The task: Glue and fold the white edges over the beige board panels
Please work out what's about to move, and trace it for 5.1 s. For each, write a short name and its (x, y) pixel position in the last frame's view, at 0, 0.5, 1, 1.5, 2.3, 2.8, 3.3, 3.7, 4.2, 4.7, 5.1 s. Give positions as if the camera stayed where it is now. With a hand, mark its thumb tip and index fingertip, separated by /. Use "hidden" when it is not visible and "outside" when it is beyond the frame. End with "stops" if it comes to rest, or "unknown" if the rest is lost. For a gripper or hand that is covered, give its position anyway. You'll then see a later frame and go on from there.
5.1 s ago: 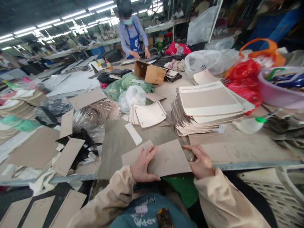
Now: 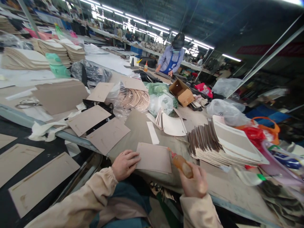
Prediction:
beige rectangular board panel: (153, 158) (153, 158) (153, 158) (153, 158) (155, 157) (156, 139) (136, 116) stops
amber glue bottle with red nozzle: (181, 165) (162, 165) (187, 173) (201, 192) (208, 182) (210, 183) (202, 178) (200, 177) (193, 175) (159, 157) (157, 156)
left hand: (136, 163)/(141, 159) (136, 163)/(140, 161) (136, 163)/(139, 161) (138, 166)/(140, 162) (145, 172)/(158, 144) (146, 151)/(156, 126) (128, 123)/(138, 107) (130, 118)/(134, 105) (137, 153)/(142, 150) (135, 159)/(140, 158) (134, 159)/(139, 158)
right hand: (181, 166)/(188, 162) (163, 170)/(167, 161) (188, 178)/(192, 168) (204, 197)/(203, 183) (211, 186)/(213, 177) (212, 186)/(215, 177) (203, 183)/(206, 173) (201, 181)/(204, 172) (194, 178)/(198, 170) (160, 160)/(164, 153) (157, 159)/(160, 153)

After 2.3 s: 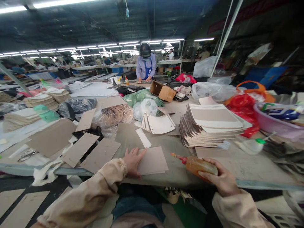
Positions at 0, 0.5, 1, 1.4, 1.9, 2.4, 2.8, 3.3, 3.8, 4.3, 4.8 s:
beige rectangular board panel: (151, 160) (144, 144) (124, 130) stops
amber glue bottle with red nozzle: (199, 167) (201, 167) (196, 165) (194, 164) (186, 165) (147, 159) (146, 160) (168, 160) (170, 160) (168, 163) (169, 164)
left hand: (141, 179)/(147, 148) (134, 159)/(136, 133) (116, 138)/(121, 121) (117, 133)/(118, 120) (127, 163)/(132, 159) (127, 170)/(132, 167) stops
right hand: (201, 171)/(205, 160) (202, 169)/(206, 160) (197, 170)/(200, 159) (194, 168)/(198, 158) (185, 168)/(190, 159) (149, 163)/(150, 154) (147, 162)/(148, 156) (166, 160)/(172, 155) (168, 161)/(175, 155) (166, 163)/(174, 157) (168, 166)/(174, 158)

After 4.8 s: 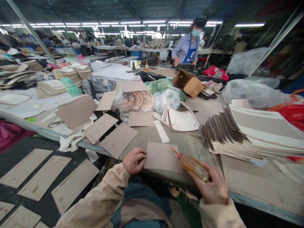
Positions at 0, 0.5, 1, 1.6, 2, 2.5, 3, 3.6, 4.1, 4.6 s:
right hand: (192, 169)/(200, 162) (188, 171)/(193, 163) (188, 172)/(195, 165) stops

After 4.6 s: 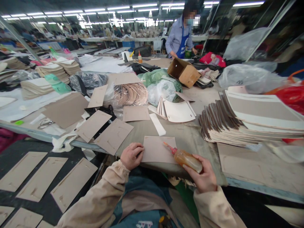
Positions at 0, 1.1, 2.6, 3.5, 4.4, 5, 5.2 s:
amber glue bottle with red nozzle: (187, 161) (187, 160) (170, 167) (185, 166) (213, 171) (228, 163) (227, 164)
left hand: (143, 152)/(145, 151) (143, 152)/(145, 151) (140, 152)/(144, 151) (140, 152)/(144, 151) (140, 151)/(143, 152) (149, 161)/(149, 141) (151, 169)/(152, 140)
right hand: (186, 164)/(193, 156) (186, 164)/(194, 156) (172, 171)/(172, 160) (188, 172)/(189, 160) (217, 176)/(216, 163) (228, 168)/(233, 156) (228, 168)/(232, 157)

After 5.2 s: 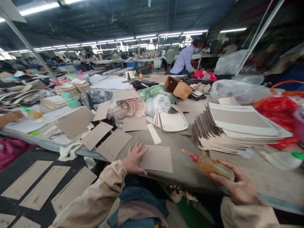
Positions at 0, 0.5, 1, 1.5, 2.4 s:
amber glue bottle with red nozzle: (214, 168) (208, 169) (204, 171) (208, 168) (227, 184)
left hand: (146, 175)/(148, 148) (145, 173)/(149, 147) (145, 174)/(150, 148) (145, 174)/(149, 146) (163, 173)/(166, 144)
right hand: (213, 172)/(219, 162) (207, 173)/(213, 163) (204, 172)/(209, 164) (208, 171)/(213, 163) (242, 198)/(232, 172)

